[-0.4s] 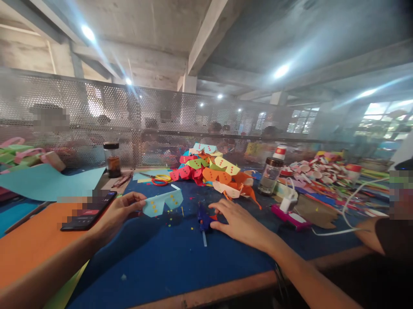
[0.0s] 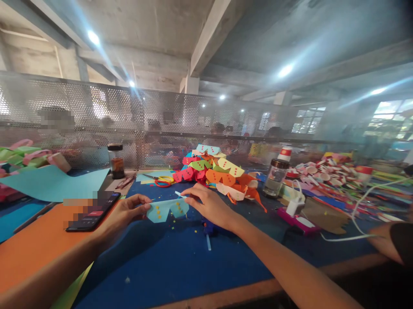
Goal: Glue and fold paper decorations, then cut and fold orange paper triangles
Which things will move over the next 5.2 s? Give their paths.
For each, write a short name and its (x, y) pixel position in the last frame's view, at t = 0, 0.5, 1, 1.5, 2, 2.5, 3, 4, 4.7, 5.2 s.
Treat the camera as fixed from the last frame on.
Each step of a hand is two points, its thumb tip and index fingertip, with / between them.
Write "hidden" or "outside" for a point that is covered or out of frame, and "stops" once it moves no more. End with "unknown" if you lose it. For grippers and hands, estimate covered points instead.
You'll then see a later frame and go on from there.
light blue paper glasses with yellow dots: (168, 209) (170, 210) (173, 213) (173, 210) (172, 211) (170, 212) (170, 212) (171, 211) (168, 217) (166, 219)
left hand: (153, 205)/(150, 204) (156, 206)/(155, 204) (160, 208)/(156, 208) (157, 206)/(155, 204) (156, 208)/(154, 205) (155, 207)/(154, 205) (154, 207)/(153, 204) (162, 199)/(164, 201) (167, 209)/(167, 208) (165, 209)/(165, 208)
right hand: (186, 198)/(181, 196) (186, 198)/(183, 201) (189, 200)/(186, 198) (189, 197)/(192, 206) (188, 198)/(191, 207) (186, 202)/(189, 209) (187, 200)/(191, 209) (189, 199)/(189, 204) (185, 205)/(183, 210) (184, 204)/(181, 212)

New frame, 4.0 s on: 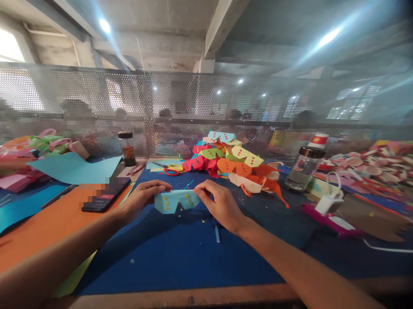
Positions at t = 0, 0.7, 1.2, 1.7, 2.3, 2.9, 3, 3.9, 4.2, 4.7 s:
light blue paper glasses with yellow dots: (177, 200) (173, 206) (171, 208) (175, 215) (182, 214) (184, 214) (184, 214) (186, 206) (190, 205) (192, 213)
left hand: (168, 187)/(171, 189) (172, 197)/(173, 197) (170, 198)/(170, 197) (173, 204)/(174, 203) (182, 201)/(180, 202) (181, 202)/(179, 204) (182, 203)/(179, 204) (176, 194)/(179, 198) (174, 194)/(181, 197) (183, 210)/(184, 209)
right hand: (197, 189)/(196, 194) (191, 195)/(190, 200) (190, 193)/(187, 201) (183, 210)/(180, 205) (185, 214)/(184, 202) (184, 204)/(185, 201) (184, 204)/(184, 201) (199, 199)/(195, 192) (199, 195)/(198, 191) (199, 194)/(198, 193)

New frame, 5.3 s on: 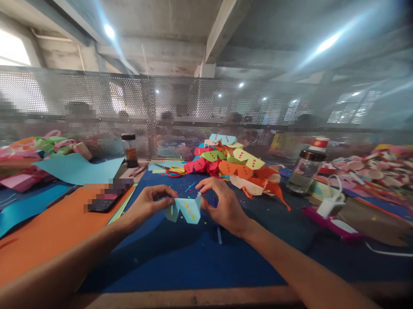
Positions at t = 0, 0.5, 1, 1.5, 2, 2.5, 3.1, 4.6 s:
light blue paper glasses with yellow dots: (183, 209) (173, 204) (171, 206) (176, 204) (174, 202) (174, 204) (173, 207) (174, 209)
left hand: (177, 200)/(177, 201) (168, 192)/(170, 193) (166, 193)/(168, 194) (181, 210)/(183, 200) (183, 207)/(182, 205) (184, 205)/(184, 207) stops
right hand: (203, 196)/(203, 195) (193, 199)/(197, 197) (193, 201)/(192, 202) (188, 205)/(188, 205) (187, 205)/(189, 206) (186, 206)/(188, 207) (185, 207)/(187, 208) (185, 204)/(188, 205)

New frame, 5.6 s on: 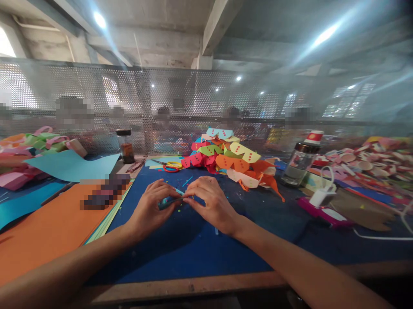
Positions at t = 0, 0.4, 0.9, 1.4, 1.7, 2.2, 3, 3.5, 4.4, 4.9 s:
light blue paper glasses with yellow dots: (170, 200) (171, 198) (172, 196) (174, 193) (175, 192) (176, 191) (176, 190) (174, 188) (177, 204) (179, 214)
left hand: (180, 200)/(182, 199) (179, 200)/(178, 200) (178, 198)/(177, 200) (178, 199)/(178, 200) (179, 201)/(178, 203) (178, 201)/(177, 203) (179, 201)/(177, 203) (177, 199)/(175, 202) (185, 221)/(185, 216) (163, 180)/(170, 177)
right hand: (184, 199)/(184, 198) (185, 199)/(184, 199) (183, 198)/(185, 200) (183, 201)/(185, 201) (182, 201)/(186, 204) (183, 201)/(187, 204) (183, 201)/(187, 205) (188, 188)/(188, 187) (190, 185)/(192, 189) (190, 183)/(185, 187)

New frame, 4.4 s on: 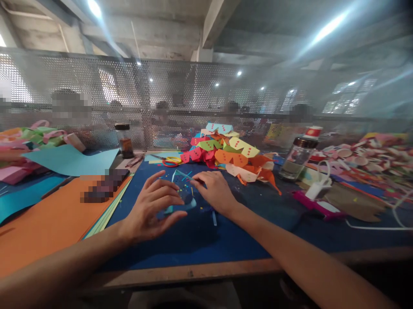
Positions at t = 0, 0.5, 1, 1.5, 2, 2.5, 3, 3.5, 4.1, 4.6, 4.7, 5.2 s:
light blue paper glasses with yellow dots: (177, 197) (178, 206) (178, 221) (174, 227) (169, 233) stops
left hand: (184, 212)/(184, 208) (163, 173)/(169, 170) (176, 184)/(176, 191) (174, 187)/(176, 191) (178, 191)/(178, 194) (177, 191)/(177, 196) (176, 192)/(178, 196) (177, 192)/(177, 197) (176, 192)/(177, 197) (178, 189)/(176, 199) stops
right hand: (189, 179)/(191, 183) (189, 177)/(184, 180) (181, 189)/(180, 192) (180, 187)/(182, 188) (179, 189)/(182, 190) (181, 189)/(182, 191) (181, 191)/(181, 193) (181, 194)/(181, 196) (181, 194)/(180, 196) (183, 193)/(179, 197) (183, 194)/(179, 196) (179, 194)/(181, 193)

